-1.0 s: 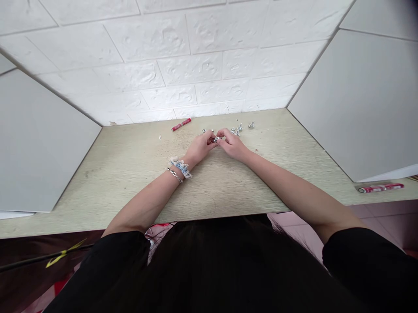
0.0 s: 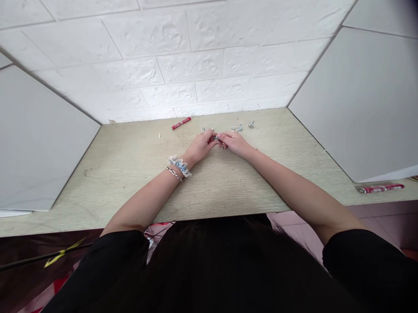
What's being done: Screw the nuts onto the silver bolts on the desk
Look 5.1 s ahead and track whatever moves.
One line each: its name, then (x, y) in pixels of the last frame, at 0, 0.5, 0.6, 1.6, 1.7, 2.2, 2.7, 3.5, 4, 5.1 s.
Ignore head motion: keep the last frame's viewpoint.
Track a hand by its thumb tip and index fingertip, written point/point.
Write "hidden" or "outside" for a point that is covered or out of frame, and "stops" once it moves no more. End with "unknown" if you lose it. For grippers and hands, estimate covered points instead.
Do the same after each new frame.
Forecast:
right hand: (215, 133)/(217, 144) (216, 131)/(217, 141) (216, 130)/(217, 142) (218, 130)/(220, 144) (217, 131)/(220, 144) (215, 139)/(217, 136) (216, 133)/(219, 143) (218, 129)/(221, 145) (217, 136)/(219, 141) (220, 142)/(218, 139)

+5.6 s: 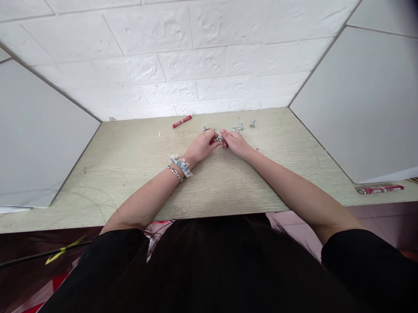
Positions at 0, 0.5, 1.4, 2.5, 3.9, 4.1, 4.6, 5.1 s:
right hand: (219, 128)/(224, 146) (223, 141)/(221, 139) (217, 136)/(221, 139) (219, 125)/(219, 142) (223, 125)/(222, 143) (221, 126)/(225, 147) (217, 130)/(220, 141) (218, 130)/(220, 135)

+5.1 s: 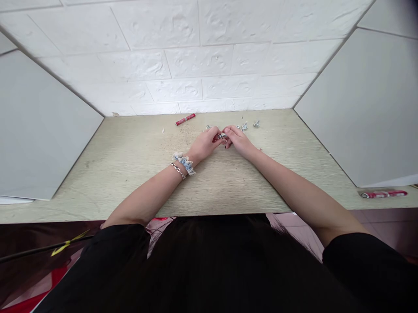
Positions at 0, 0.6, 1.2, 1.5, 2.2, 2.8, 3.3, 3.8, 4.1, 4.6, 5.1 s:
right hand: (222, 128)/(224, 134) (224, 128)/(223, 141) (221, 129)/(222, 141) (221, 132)/(223, 139) (226, 126)/(223, 141) (221, 127)/(222, 140) (223, 133)/(224, 137) (223, 138)/(224, 134) (223, 135)/(224, 132) (226, 121)/(225, 141) (222, 128)/(223, 144)

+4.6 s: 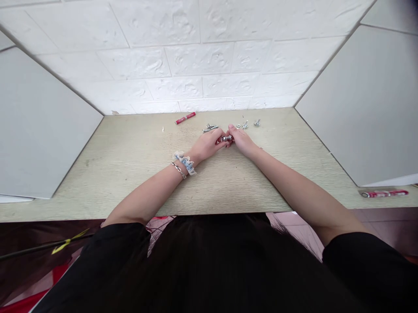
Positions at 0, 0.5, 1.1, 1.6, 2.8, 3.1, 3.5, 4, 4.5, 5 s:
right hand: (226, 119)/(225, 140) (222, 127)/(223, 142) (224, 132)/(221, 141) (226, 124)/(225, 142) (223, 131)/(227, 134) (223, 135)/(225, 131) (223, 133)/(224, 130) (229, 116)/(226, 137) (225, 124)/(227, 144) (224, 132)/(220, 143)

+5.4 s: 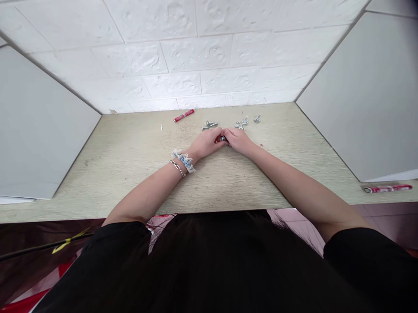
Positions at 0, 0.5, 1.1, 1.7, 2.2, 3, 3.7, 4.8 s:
left hand: (224, 142)/(221, 141) (223, 139)/(221, 137) (224, 138)/(222, 136) (224, 136)/(219, 134) (226, 138)/(223, 135) (225, 138)/(222, 135) (226, 138)/(220, 137) (227, 138)/(226, 134)
right hand: (223, 130)/(221, 141) (222, 128)/(223, 138) (223, 121)/(225, 141) (224, 126)/(225, 133) (226, 116)/(223, 134) (223, 124)/(225, 138) (222, 128)/(223, 137) (224, 121)/(226, 132)

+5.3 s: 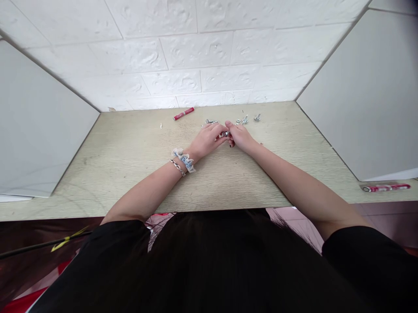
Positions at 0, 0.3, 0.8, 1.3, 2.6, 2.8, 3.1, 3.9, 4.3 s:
right hand: (224, 118)/(230, 138) (223, 120)/(226, 136) (223, 123)/(223, 132) (222, 127)/(224, 135) (225, 117)/(227, 139) (222, 120)/(226, 139) (222, 120)/(224, 135) (224, 126)/(224, 130) (225, 130)/(224, 131)

